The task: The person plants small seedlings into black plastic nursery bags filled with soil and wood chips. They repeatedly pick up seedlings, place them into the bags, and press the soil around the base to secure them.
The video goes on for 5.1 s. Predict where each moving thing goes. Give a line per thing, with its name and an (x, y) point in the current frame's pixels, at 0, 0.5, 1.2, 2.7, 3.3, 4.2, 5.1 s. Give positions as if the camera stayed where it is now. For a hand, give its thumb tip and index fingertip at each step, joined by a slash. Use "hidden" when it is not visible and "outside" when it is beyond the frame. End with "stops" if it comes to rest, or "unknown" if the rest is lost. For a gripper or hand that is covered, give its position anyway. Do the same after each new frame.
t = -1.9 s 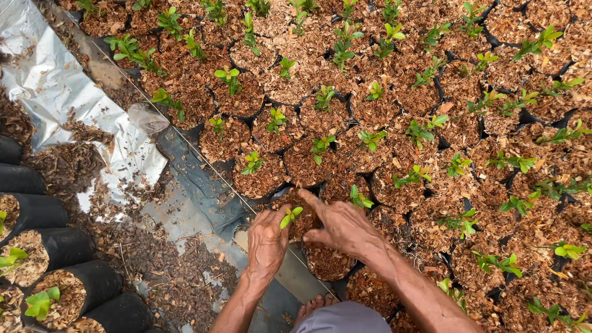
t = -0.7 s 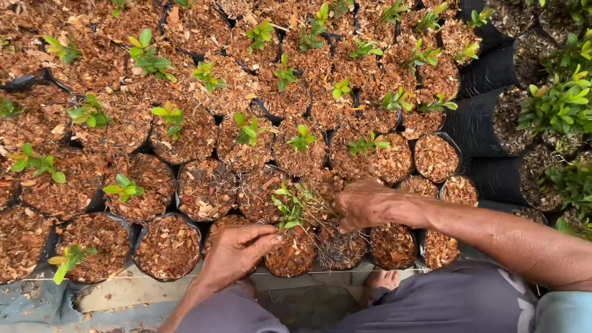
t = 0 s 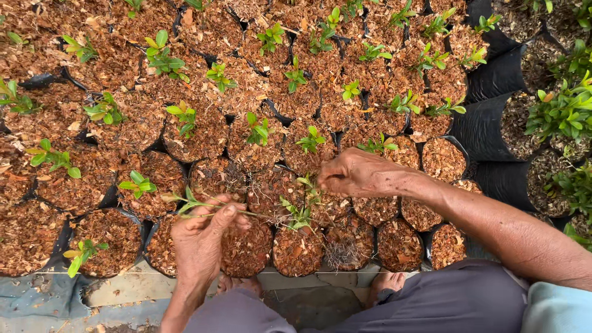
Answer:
small green seedling: (199, 205) (223, 216) (229, 190) (121, 227) (130, 227) (208, 189) (204, 181)
slender green seedling: (310, 189) (329, 164) (343, 143) stops
left hand: (231, 209)/(233, 207) (245, 225)/(244, 224) (263, 207)/(259, 199) (148, 213)/(152, 236) (164, 214)/(158, 209) (204, 195)/(202, 180) (204, 189)/(197, 177)
right hand: (322, 187)/(325, 193) (348, 199)/(364, 204) (304, 208)/(295, 203) (238, 212)/(226, 183) (239, 217)/(233, 190) (232, 212)/(203, 162) (220, 180)/(184, 152)

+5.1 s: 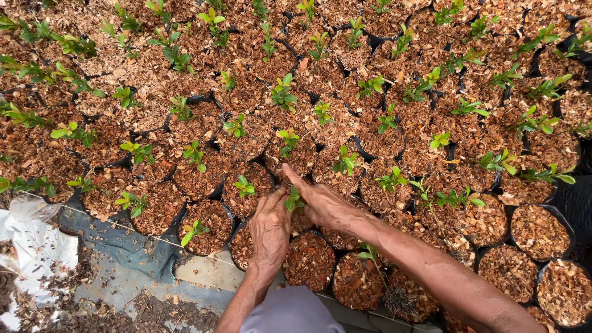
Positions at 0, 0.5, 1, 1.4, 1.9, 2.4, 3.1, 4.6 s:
small green seedling: (372, 256) (372, 256) (337, 242) (288, 226) (274, 229) (273, 231) (290, 236) (355, 257)
left hand: (290, 206)/(287, 195) (281, 206)/(287, 193) (337, 270)/(341, 250) (299, 235)/(296, 222) (291, 233)/(286, 226) (289, 233)/(285, 226) (302, 235)/(305, 229) (352, 241)/(360, 237)
right hand: (307, 202)/(285, 173) (309, 199)/(293, 165) (354, 263)/(352, 270) (364, 249)/(346, 217) (361, 250)/(345, 215) (366, 253)/(338, 212) (368, 252)/(365, 230) (365, 212)/(344, 206)

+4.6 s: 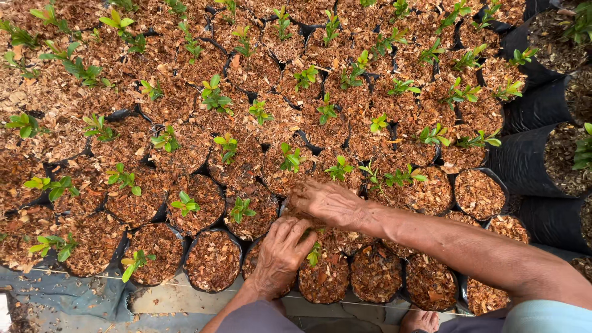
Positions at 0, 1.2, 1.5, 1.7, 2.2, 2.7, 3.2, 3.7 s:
small green seedling: (313, 250) hidden hidden hidden hidden hidden hidden (306, 229)
slender green seedling: (373, 175) (309, 219) outside outside outside outside outside (182, 319)
left hand: (306, 235)/(313, 230) (318, 259)/(318, 233) (166, 316)/(166, 315) outside (162, 322)/(158, 324) outside (160, 325)/(154, 327) (181, 301)/(176, 300)
right hand: (318, 202)/(297, 200) (342, 250)/(338, 244) (243, 252)/(222, 252) (230, 279)/(196, 262) (249, 283)/(230, 259) (243, 286)/(222, 255) (245, 287)/(243, 254) (245, 284)/(228, 257)

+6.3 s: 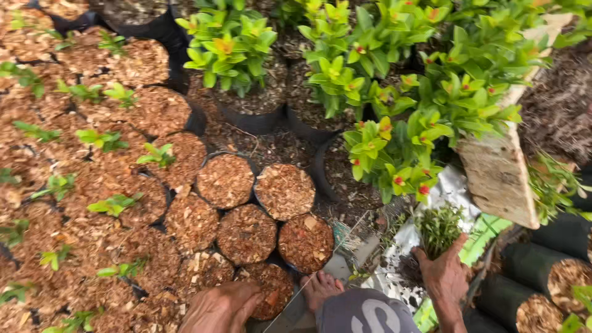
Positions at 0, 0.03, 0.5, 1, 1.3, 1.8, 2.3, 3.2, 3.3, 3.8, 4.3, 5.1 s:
small leafy seedling: hidden hidden hidden (433, 229) (276, 226) (137, 274) (104, 271) (37, 308) (19, 310) (79, 298) (83, 307) (184, 278)
small leafy seedling: hidden hidden hidden (435, 234) (289, 234) (156, 304) (119, 330) outside outside hidden hidden hidden
left hand: (262, 302)/(259, 301) (265, 301)/(262, 299) (238, 331)/(236, 330) (238, 316)/(244, 304) (274, 269)/(267, 243) (138, 291)/(139, 272) (115, 297)/(115, 276) (75, 303)/(69, 297) (58, 303)/(53, 298) (95, 296)/(95, 286) (94, 310)/(92, 300) (161, 279)/(169, 277)
right hand: (414, 251)/(465, 233) (417, 254)/(468, 237) (404, 242)/(426, 224) (420, 244)/(425, 240) (286, 275)/(285, 264) (188, 296)/(178, 277) (163, 314)/(153, 304) (158, 266)/(147, 253) (163, 289)/(161, 254) (195, 268)/(189, 243) (192, 272)/(189, 244) (210, 255)/(187, 236)

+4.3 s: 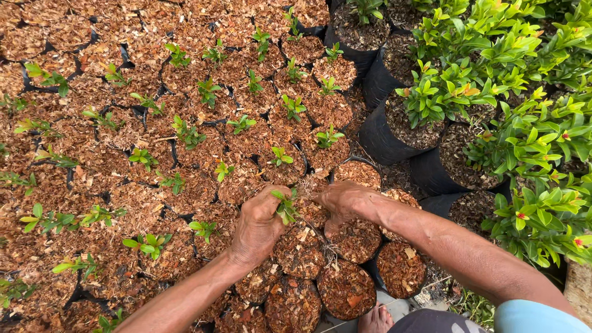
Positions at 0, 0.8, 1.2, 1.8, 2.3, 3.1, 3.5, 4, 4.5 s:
small leafy seedling: (286, 203) (310, 236) (314, 203) (311, 190) (318, 197) stops
small leafy seedling: hidden hidden hidden hidden hidden (306, 165) (351, 161) (376, 216) (364, 210)
left hand: (287, 211)/(295, 203) (297, 224)/(304, 227) (304, 206)/(312, 205) (306, 204)/(314, 197) (301, 213)/(306, 210) (322, 196)/(314, 182) (353, 175)/(356, 179) (378, 196)/(386, 189) (360, 204)/(366, 198)
right hand: (326, 234)/(328, 213) (332, 232)/(326, 207) (321, 226)/(319, 201) (324, 193)/(321, 197) (340, 198)/(331, 175) (367, 222)/(360, 179) (370, 222)/(359, 185) (362, 215)/(371, 202) (372, 219)/(375, 198)

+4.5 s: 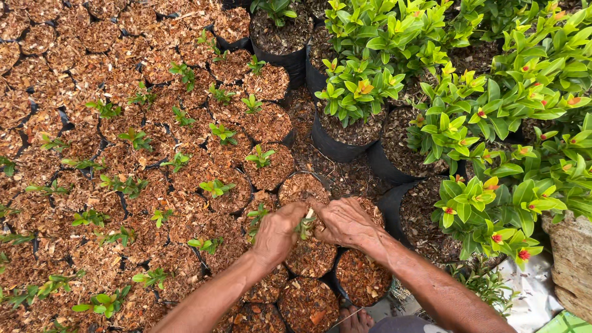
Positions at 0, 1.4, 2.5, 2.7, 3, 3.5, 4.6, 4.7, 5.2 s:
small leafy seedling: (304, 225) (297, 180) stops
leafy seedling with pale roots: hidden hidden (314, 245) (237, 236) (267, 231) (290, 220) (304, 229) (306, 231) (349, 231)
left hand: (298, 220)/(306, 212) (302, 212)/(296, 199) (328, 265)/(331, 254) (273, 245)/(270, 232) (298, 238)/(299, 226) (316, 224)/(316, 216) (330, 225)/(332, 221) (330, 227)/(331, 224) (336, 231)/(344, 243)
right hand: (314, 233)/(317, 208) (508, 302)/(496, 297) (361, 263)/(351, 245) (367, 259)/(367, 225) (350, 258)/(356, 219) (353, 252)/(362, 215) (342, 258)/(363, 238) (343, 258)/(360, 228) (354, 254)/(363, 211)

